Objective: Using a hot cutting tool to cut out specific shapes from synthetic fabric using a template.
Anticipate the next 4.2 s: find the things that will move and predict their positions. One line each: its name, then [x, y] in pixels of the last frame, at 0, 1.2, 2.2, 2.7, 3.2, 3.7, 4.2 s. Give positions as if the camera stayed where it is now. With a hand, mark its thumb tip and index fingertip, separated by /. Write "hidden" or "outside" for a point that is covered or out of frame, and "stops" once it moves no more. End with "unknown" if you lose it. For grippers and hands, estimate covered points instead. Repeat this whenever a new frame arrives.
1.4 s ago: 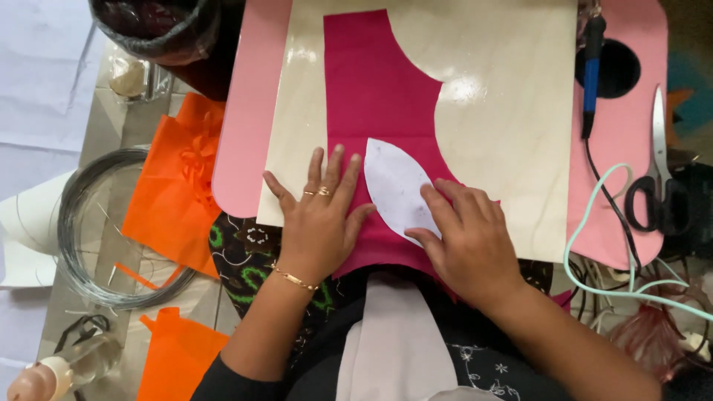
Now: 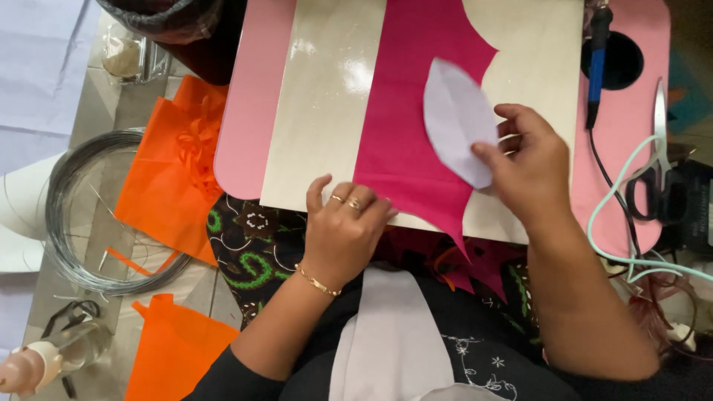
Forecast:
white petal-shaped paper template: [459, 123] [416, 178] [415, 172] [414, 172] [412, 173] [416, 169] [427, 175]
magenta fabric piece: [414, 78] [427, 89] stops
left hand: [394, 207]/[386, 203] [397, 230]/[392, 196] [399, 226]/[397, 195] [399, 228]/[396, 197] [403, 218]/[394, 192] [431, 186]/[422, 144] [425, 188]/[425, 148]
right hand: [478, 148]/[501, 110] [442, 179]/[444, 153] [439, 176]/[446, 159] [439, 175]/[445, 159] [439, 177]/[444, 160] [436, 179]/[441, 160] [485, 183]/[481, 180]

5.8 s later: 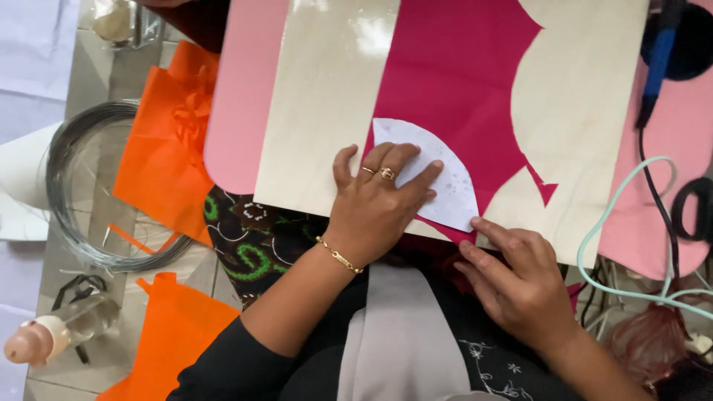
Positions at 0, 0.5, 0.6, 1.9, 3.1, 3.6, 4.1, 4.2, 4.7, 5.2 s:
blue soldering iron: [662, 50] [662, 50] [662, 50] [662, 50] [660, 34] outside outside [712, 131] [646, 47] [674, 34]
left hand: [429, 186]/[436, 167] [429, 190]/[426, 161] [430, 190]/[426, 161] [424, 199]/[420, 166] [427, 199]/[421, 160] [435, 198]/[424, 159] [430, 214]/[420, 168] [428, 213]/[417, 169] stops
right hand: [460, 262]/[463, 242] [460, 264]/[461, 244] [460, 266]/[462, 245] [485, 315]/[476, 299] [661, 3]/outside outside outside [678, 86]/[697, 75] [652, 17]/[612, 14] [691, 22]/[652, 9]

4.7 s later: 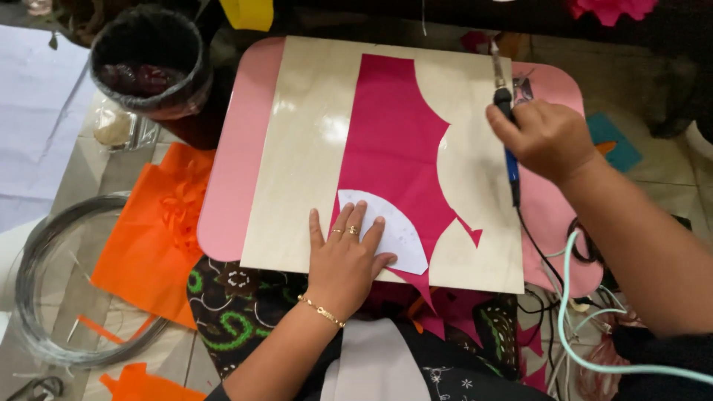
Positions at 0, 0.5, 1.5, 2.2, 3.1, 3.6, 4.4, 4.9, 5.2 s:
blue soldering iron: [507, 128] [535, 120] [536, 122] [536, 122] [536, 122] [536, 122] [552, 123] [425, 166] [429, 154]
mint green cable: [563, 334] [563, 334] [563, 334] outside [706, 264] [578, 253] stops
right hand: [517, 110]/[492, 110] [550, 112]/[523, 105] [558, 385]/[559, 400] [624, 272]/[641, 247] [669, 278]/[703, 263] [590, 109]/[576, 96] [527, 110]/[548, 106] [399, 173]/[412, 154] [404, 171]/[411, 155]

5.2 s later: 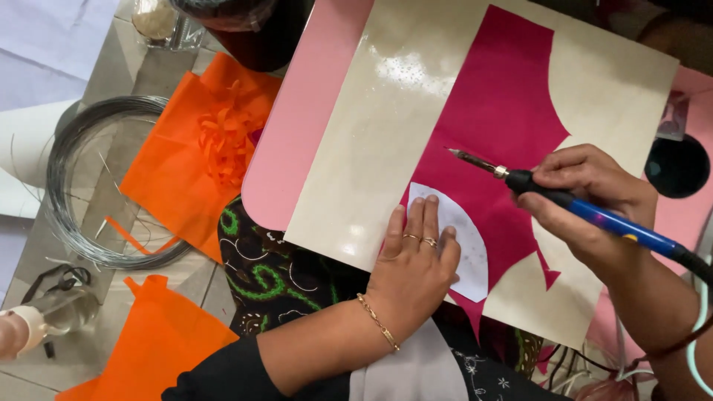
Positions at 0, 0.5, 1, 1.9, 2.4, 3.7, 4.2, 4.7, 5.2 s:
blue soldering iron: [574, 205] [528, 207] [521, 198] [517, 195] [525, 197] [549, 209] [551, 209] [552, 208] [547, 204]
left hand: [453, 273]/[445, 232] [462, 283]/[443, 214] [461, 276]/[440, 213] [460, 282]/[440, 212] [460, 283]/[440, 213] [459, 288]/[446, 211] stops
right hand: [519, 204]/[538, 188] [480, 213]/[491, 192] [476, 209]/[485, 189] [473, 210]/[479, 188] [480, 211]/[486, 191] [502, 221]/[511, 202] [502, 222]/[512, 203] [504, 223]/[515, 202] [499, 220]/[507, 198]

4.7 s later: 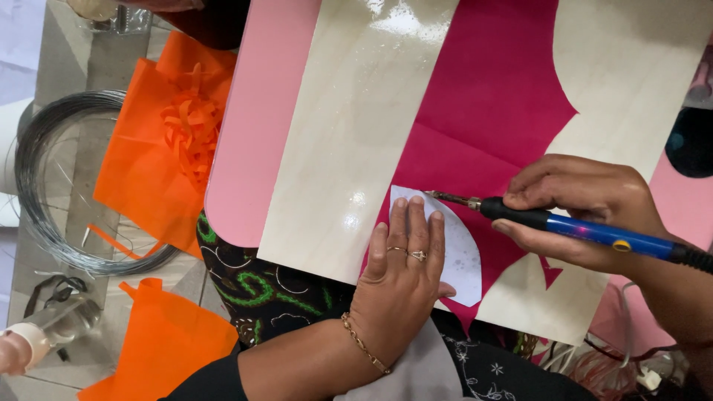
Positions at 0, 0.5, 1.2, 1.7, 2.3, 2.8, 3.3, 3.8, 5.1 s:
blue soldering iron: [554, 223] [547, 219] [552, 220] [564, 233] [570, 251] [570, 260] [574, 274] [581, 288] [586, 317]
left hand: [452, 290]/[437, 214] [451, 290]/[437, 214] [452, 289]/[438, 214] [453, 289]/[438, 214] [449, 286]/[441, 215] [450, 288]/[444, 214] [451, 287]/[444, 215] [452, 286]/[446, 216] [455, 285]/[466, 232]
right hand: [499, 233]/[511, 209] [492, 230]/[501, 206] [498, 232]/[510, 210] [507, 242]/[519, 218] [513, 252]/[526, 228] [513, 260]/[529, 238] [523, 269]/[539, 250] [530, 280]/[549, 263] [539, 300]/[559, 285]

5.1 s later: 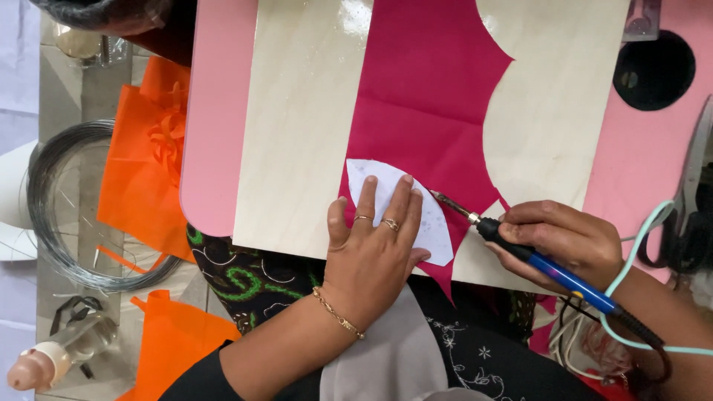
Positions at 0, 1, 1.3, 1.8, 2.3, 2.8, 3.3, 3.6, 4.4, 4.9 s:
blue soldering iron: [533, 258] [544, 278] [543, 279] [543, 284] [544, 288] [544, 299] [544, 307] [543, 313] [543, 327] [544, 336]
left hand: [422, 253]/[417, 195] [432, 247]/[418, 190] [428, 246]/[429, 206] [434, 240]/[432, 204] [432, 241]/[433, 204] [431, 240]/[435, 207] [441, 251]/[439, 209] [447, 245]/[439, 210] stops
right hand: [490, 250]/[504, 231] [502, 264]/[516, 246] [501, 262]/[519, 247] [503, 272]/[519, 255] [504, 276]/[522, 261] [504, 285]/[521, 269] [507, 290]/[523, 276] [507, 295]/[524, 281] [504, 306]/[526, 298] [506, 316]/[529, 307]

